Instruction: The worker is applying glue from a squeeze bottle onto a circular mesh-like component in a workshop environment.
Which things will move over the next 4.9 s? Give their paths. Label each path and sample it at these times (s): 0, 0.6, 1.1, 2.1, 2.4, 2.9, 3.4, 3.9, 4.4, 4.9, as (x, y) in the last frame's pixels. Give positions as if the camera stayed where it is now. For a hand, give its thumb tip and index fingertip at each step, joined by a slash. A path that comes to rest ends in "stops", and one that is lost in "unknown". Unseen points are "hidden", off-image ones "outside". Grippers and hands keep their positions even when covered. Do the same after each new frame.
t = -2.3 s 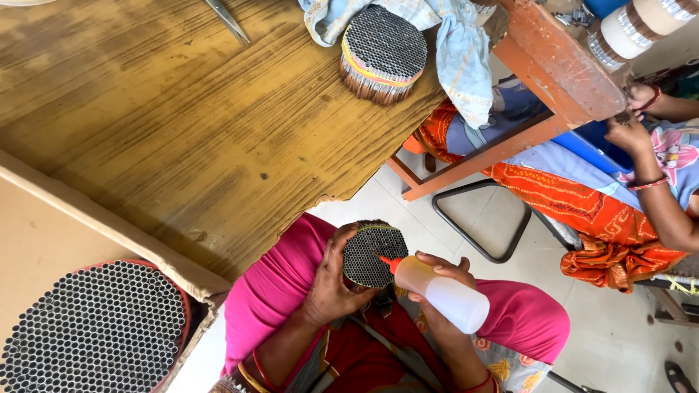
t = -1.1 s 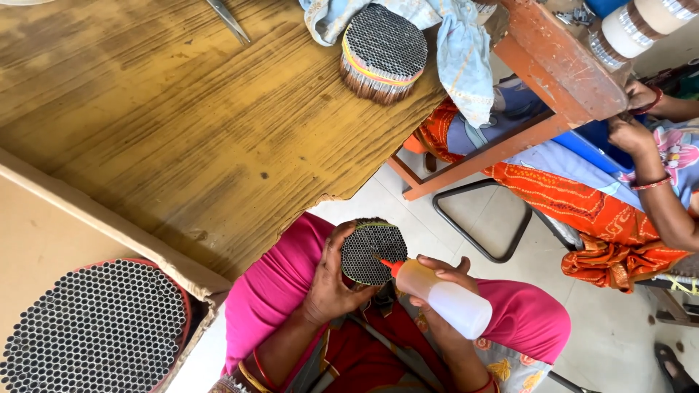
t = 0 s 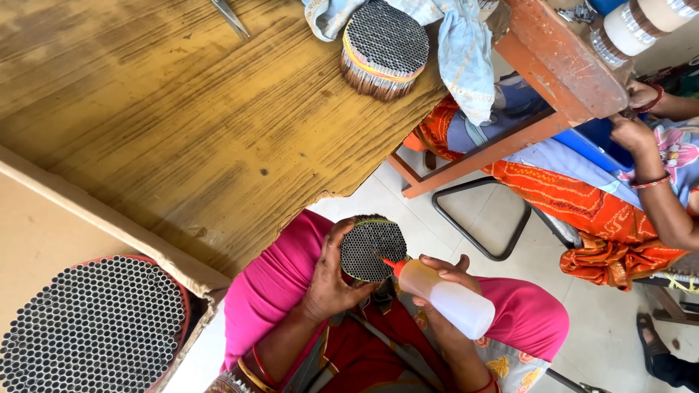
squeeze glue bottle with red nozzle: (443, 296) (439, 293) (440, 294) (440, 292) (455, 301) (445, 308) (446, 310) (447, 311) (449, 310) (444, 308)
right hand: (413, 296)/(443, 274) (409, 291)/(436, 274) (410, 291)/(437, 276) (410, 291)/(436, 273) (425, 299)/(455, 281) (413, 309)/(444, 289) (414, 311)/(444, 290) (417, 311)/(446, 291) (421, 310)/(449, 290) (413, 306)/(440, 289)

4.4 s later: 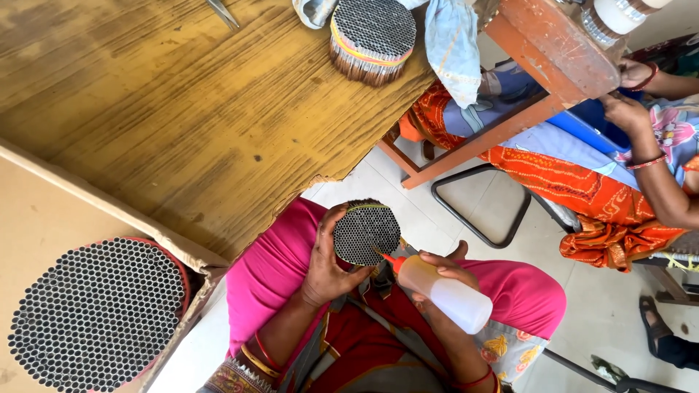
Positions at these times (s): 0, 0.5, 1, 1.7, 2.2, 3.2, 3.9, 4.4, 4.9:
squeeze glue bottle with red nozzle: (442, 291) (437, 289) (439, 290) (437, 292) (439, 293) (443, 296) (442, 297) (441, 261) (426, 254)
right hand: (415, 292)/(443, 272) (407, 289)/(433, 271) (410, 290)/(436, 271) (408, 295)/(433, 275) (410, 296)/(435, 276) (412, 299)/(438, 277) (412, 300)/(438, 278) (412, 261)/(441, 241) (396, 258)/(426, 234)

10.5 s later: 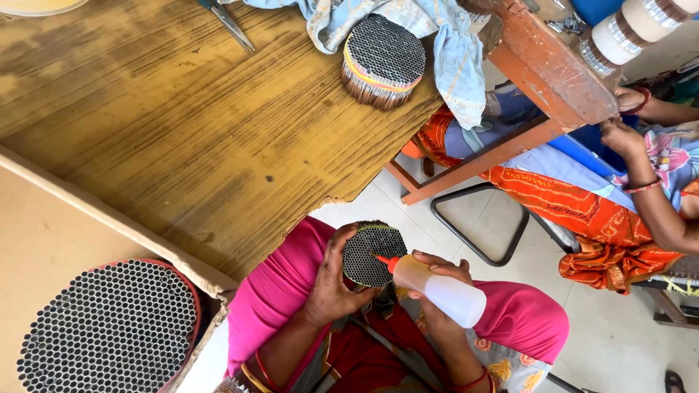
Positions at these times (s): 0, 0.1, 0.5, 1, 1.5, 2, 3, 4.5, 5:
squeeze glue bottle with red nozzle: (438, 288) (440, 291) (437, 290) (436, 291) (438, 293) (438, 294) (440, 298) (441, 302) (443, 307)
right hand: (408, 289)/(435, 270) (412, 292)/(439, 273) (407, 289)/(434, 272) (407, 288)/(432, 273) (409, 291)/(434, 275) (409, 294)/(434, 277) (410, 297)/(437, 279) (412, 298)/(436, 286) (415, 308)/(442, 287)

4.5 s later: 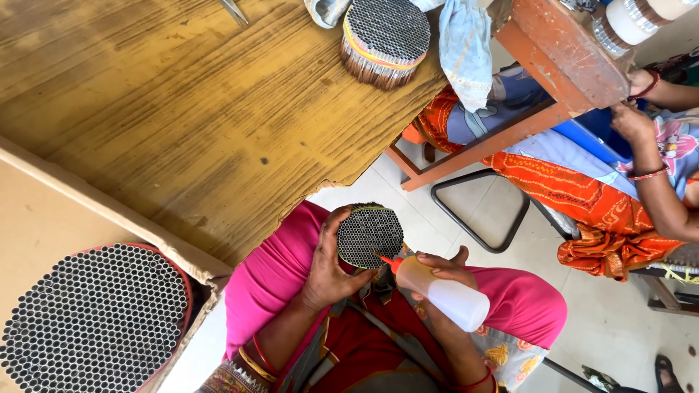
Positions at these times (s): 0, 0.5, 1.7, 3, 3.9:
squeeze glue bottle with red nozzle: (441, 290) (444, 295) (445, 297) (447, 299) (456, 287)
round bundle of metal brush ferrules with green band: (369, 237) (369, 236) (368, 235) (368, 232) (289, 223)
left hand: (376, 270)/(348, 209) (376, 270)/(346, 209) (377, 269)/(345, 207) (374, 264)/(345, 204) (314, 233)/(257, 214)
right hand: (413, 286)/(437, 274) (415, 296)/(443, 275) (415, 294)/(444, 277) (419, 296)/(445, 280) (468, 287)/(449, 278)

